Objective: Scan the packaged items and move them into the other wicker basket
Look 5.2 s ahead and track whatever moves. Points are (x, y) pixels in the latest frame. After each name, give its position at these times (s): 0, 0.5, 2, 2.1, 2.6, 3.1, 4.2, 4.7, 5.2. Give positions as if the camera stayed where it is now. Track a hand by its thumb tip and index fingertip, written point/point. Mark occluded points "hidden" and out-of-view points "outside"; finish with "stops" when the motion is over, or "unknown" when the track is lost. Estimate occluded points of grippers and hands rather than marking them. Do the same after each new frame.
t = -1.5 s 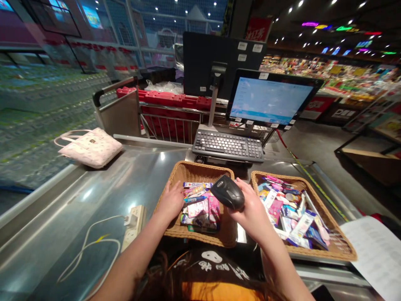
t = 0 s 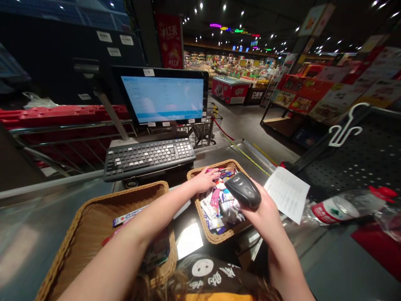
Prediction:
black handheld barcode scanner: (243, 191) (239, 187) (189, 209) (188, 210) (169, 214) (149, 223) (140, 221) (156, 217) (228, 195)
slim white candy packet: hidden (206, 191) (166, 189) (164, 191) (133, 211) (114, 232) (114, 251) (120, 252) hidden
left hand: (215, 188)/(217, 188) (196, 182)/(197, 185) (151, 183)/(152, 190) (149, 184)/(149, 191) (119, 206)/(121, 213) (94, 231)/(98, 238) (97, 249)/(104, 248) (104, 236)/(104, 232) (179, 196)/(179, 190)
right hand: (242, 201)/(245, 180) (240, 199)/(240, 178) (197, 223)/(186, 202) (195, 224)/(184, 203) (177, 230)/(165, 212) (155, 237)/(145, 218) (147, 234)/(136, 216) (163, 232)/(150, 213) (228, 208)/(228, 183)

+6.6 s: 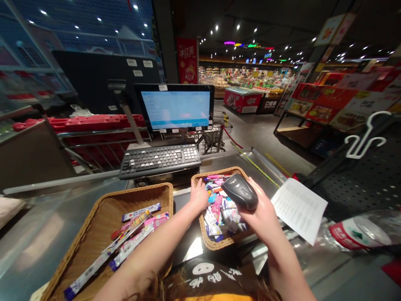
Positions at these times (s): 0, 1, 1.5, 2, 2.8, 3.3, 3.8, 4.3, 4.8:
black handheld barcode scanner: (240, 191) (242, 192) (213, 195) (179, 207) (139, 225) (122, 229) (117, 229) (129, 227) (139, 226)
small yellow candy packet: hidden (215, 180) (182, 177) (147, 178) (112, 189) (93, 195) (90, 193) (107, 201) (131, 219)
left hand: (209, 203)/(207, 197) (206, 181)/(209, 179) (176, 182)/(178, 184) (140, 183)/(141, 186) (103, 196)/(104, 198) (81, 203)/(85, 204) (80, 201)/(83, 199) (96, 209)/(101, 206) (123, 223)/(126, 223)
right hand: (241, 204)/(243, 183) (242, 203)/(244, 182) (216, 208)/(212, 181) (183, 225)/(172, 197) (143, 243)/(130, 216) (132, 245)/(113, 221) (129, 244)/(107, 222) (136, 243)/(123, 222) (144, 240)/(134, 222)

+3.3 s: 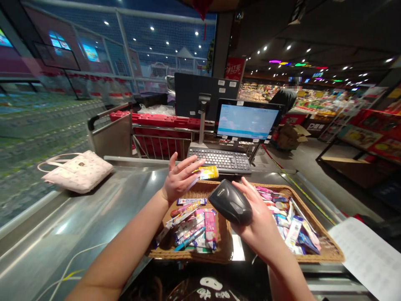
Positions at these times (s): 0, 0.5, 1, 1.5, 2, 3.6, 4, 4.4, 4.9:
black handheld barcode scanner: (231, 202) (226, 201) (227, 204) (226, 206) (222, 214) (304, 207) (304, 205) (299, 204) (296, 204)
small yellow candy packet: (206, 172) (202, 171) (201, 180) (200, 201) (193, 214) hidden hidden hidden hidden
left hand: (199, 175)/(201, 177) (195, 175)/(198, 174) (195, 184)/(197, 183) (195, 202)/(196, 203) (194, 223)/(194, 215) (252, 208)/(254, 208) (257, 196)/(255, 198) (244, 185)/(244, 187) (237, 186)/(236, 190)
right hand: (237, 217)/(227, 195) (233, 216)/(222, 194) (232, 218)/(223, 199) (231, 219)/(223, 202) (227, 227)/(220, 210) (308, 218)/(303, 199) (307, 216)/(303, 198) (303, 216)/(298, 198) (301, 216)/(295, 198)

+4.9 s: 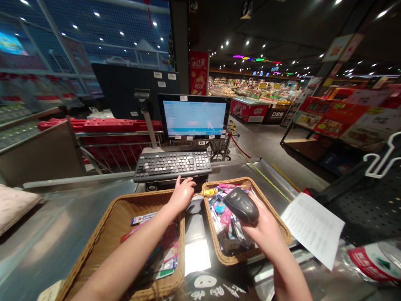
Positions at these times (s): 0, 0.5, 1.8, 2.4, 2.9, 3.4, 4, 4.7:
black handheld barcode scanner: (241, 206) (244, 206) (211, 208) (190, 214) (172, 219) (162, 221) (159, 224) (206, 219)
yellow striped lollipop: (209, 192) (208, 197) (178, 178) (159, 184) (148, 197) (142, 218) (135, 230) hidden
left hand: (194, 192)/(193, 197) (192, 194)/(192, 199) (147, 191)/(147, 197) (122, 201)/(124, 208) (109, 217)/(110, 224) (115, 233)/(113, 240) (114, 241)/(121, 239) (149, 218)/(151, 208)
right hand: (245, 218)/(241, 198) (245, 218)/(242, 198) (214, 219)/(206, 198) (194, 228)/(185, 208) (172, 234)/(168, 215) (164, 237)/(158, 220) (160, 240)/(156, 222) (207, 236)/(205, 212)

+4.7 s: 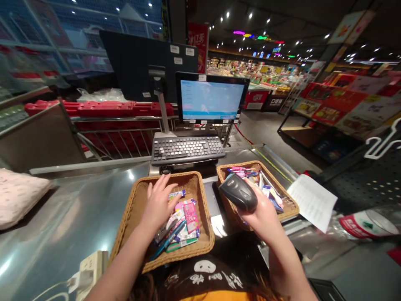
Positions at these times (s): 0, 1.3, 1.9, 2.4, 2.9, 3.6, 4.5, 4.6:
black handheld barcode scanner: (238, 192) (283, 183) (272, 179) (256, 178) (254, 176) (230, 187) (208, 202) (207, 203)
flat pink candy packet: hidden hidden (228, 169) (210, 168) (206, 169) (200, 164) (187, 169) (186, 169)
right hand: (241, 205)/(236, 187) (281, 190)/(284, 173) (270, 186)/(272, 170) (256, 186)/(255, 170) (252, 185)/(252, 165) (232, 196)/(227, 178) (216, 214)/(204, 198) (215, 215)/(203, 200)

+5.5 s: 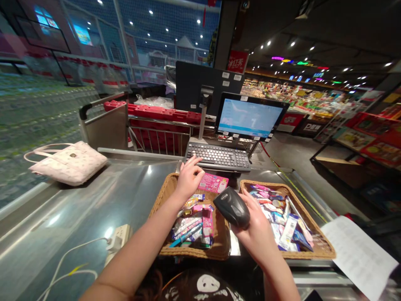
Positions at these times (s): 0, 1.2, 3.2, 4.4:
black handheld barcode scanner: (232, 207) (228, 206) (323, 216) (271, 183)
flat pink candy packet: (213, 183) (202, 203) stops
long white packet with blue ends: hidden hidden (286, 224) (243, 152)
left hand: (202, 171)/(203, 177) (195, 190)/(197, 189) (285, 226)/(286, 223) (228, 159)/(229, 154)
right hand: (237, 221)/(229, 199) (231, 220)/(225, 202) (318, 223)/(322, 211) (265, 194)/(272, 174)

